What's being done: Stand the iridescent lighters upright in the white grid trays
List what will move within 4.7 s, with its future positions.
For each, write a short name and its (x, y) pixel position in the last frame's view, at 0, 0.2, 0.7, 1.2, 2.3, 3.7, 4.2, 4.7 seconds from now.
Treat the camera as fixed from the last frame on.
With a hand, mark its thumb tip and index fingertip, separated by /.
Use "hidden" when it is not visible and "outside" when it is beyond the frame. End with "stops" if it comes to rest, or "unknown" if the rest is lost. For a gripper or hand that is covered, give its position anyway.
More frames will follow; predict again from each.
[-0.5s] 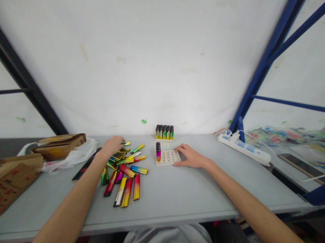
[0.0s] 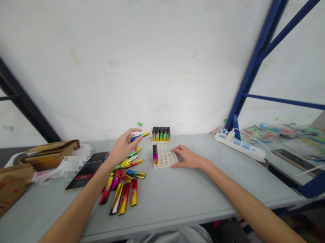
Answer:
blue-gold lighter: (140, 136) (144, 141) (144, 147) (144, 149) (155, 160) (152, 163) stops
blue-gold lighter: (119, 154) (119, 154) (119, 154) (119, 154) (119, 154) (119, 153) (124, 138) (137, 138)
left hand: (144, 138)/(143, 132) (147, 137)/(145, 140) (147, 136)/(149, 150) (150, 143)/(147, 153) (159, 158)/(159, 157) (119, 155)/(124, 152) (127, 141)/(127, 138) (143, 133)/(142, 135)

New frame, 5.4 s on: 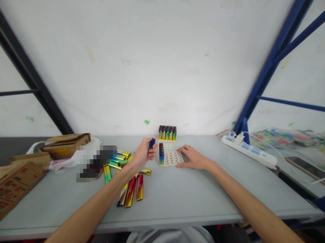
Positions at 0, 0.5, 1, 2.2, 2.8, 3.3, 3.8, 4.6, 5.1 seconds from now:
blue-gold lighter: (151, 144) (155, 139) (162, 149) stops
silver-gold lighter: (123, 153) (123, 153) (123, 153) hidden (128, 152) (142, 136) (155, 139) (147, 141) (147, 142)
left hand: (154, 139)/(153, 147) (158, 132)/(159, 134) (164, 148)/(166, 148) (146, 143)/(148, 141) (128, 153)/(127, 152) (145, 135)/(141, 130) (156, 138)/(154, 133) (150, 132)/(150, 143) (149, 132)/(149, 144)

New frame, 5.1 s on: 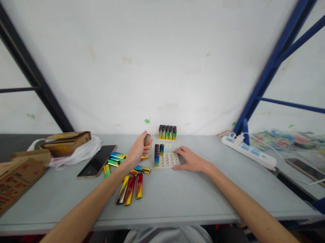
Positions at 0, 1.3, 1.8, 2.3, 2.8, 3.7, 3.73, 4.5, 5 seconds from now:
silver-gold lighter: (147, 141) (162, 150) stops
blue-gold lighter: (118, 155) (118, 155) (118, 155) (118, 155) (118, 154) (142, 135) (143, 134) (150, 143) (151, 141)
left hand: (149, 131)/(149, 143) (162, 148)/(163, 145) (165, 148)/(165, 149) (164, 144)/(165, 143) (115, 154)/(120, 151) (145, 132)/(145, 135) (146, 131)/(146, 134) (153, 138)/(153, 146) (154, 133)/(156, 138)

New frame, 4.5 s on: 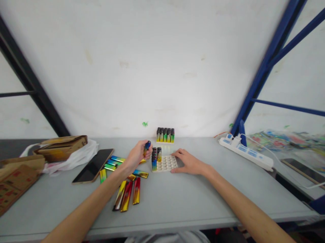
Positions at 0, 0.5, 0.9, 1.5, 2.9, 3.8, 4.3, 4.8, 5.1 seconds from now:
blue-gold lighter: (147, 147) (147, 145) (159, 151) (160, 158) stops
green-gold lighter: hidden hidden hidden hidden (139, 150) (140, 140) (144, 147) (145, 148) (145, 146)
left hand: (150, 141)/(150, 150) (150, 137)/(153, 141) (163, 147)/(163, 144) (160, 155)/(162, 154) (140, 152)/(138, 152) (146, 135)/(145, 140) (147, 139)/(145, 152) (148, 142)/(146, 153) (148, 138)/(150, 142)

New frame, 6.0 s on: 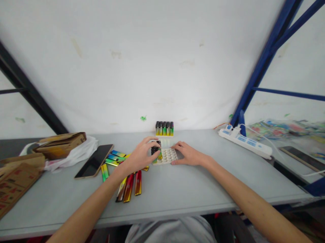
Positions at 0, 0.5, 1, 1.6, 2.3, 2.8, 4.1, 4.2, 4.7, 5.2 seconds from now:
green-gold lighter: hidden hidden hidden hidden (140, 133) (147, 134) (147, 141) (146, 141) (161, 153) (163, 154)
white grid tray: (165, 156) (165, 156) (166, 156) (173, 154) (173, 154) (167, 154) stops
bunch of iridescent lighters: (125, 174) (125, 174) (132, 170) (139, 165) stops
left hand: (160, 151)/(162, 150) (153, 146)/(156, 142) unknown
right hand: (172, 165)/(170, 150) (172, 165)/(170, 150) (172, 165)/(170, 150) (180, 163)/(178, 148) (179, 163)/(177, 148) (175, 163)/(173, 148) stops

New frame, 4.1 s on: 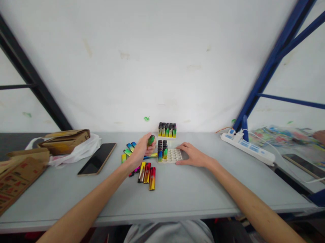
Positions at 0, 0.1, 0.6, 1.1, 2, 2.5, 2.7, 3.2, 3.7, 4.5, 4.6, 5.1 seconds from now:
green-gold lighter: (151, 141) (150, 141) (165, 153) stops
blue-gold lighter: (135, 145) (135, 145) (135, 145) (135, 145) (134, 145) (139, 139) (145, 134) (155, 137) (154, 144) (173, 139) (176, 143) (170, 146)
left hand: (154, 134)/(152, 146) (153, 132)/(154, 143) (168, 147)/(169, 146) (166, 153)/(167, 152) (138, 146)/(136, 143) (145, 139)/(144, 131) (152, 135)/(147, 125) (161, 136)/(159, 136) (157, 138)/(154, 149) (174, 136)/(174, 136) (176, 140)/(176, 140) (171, 142)/(173, 142)

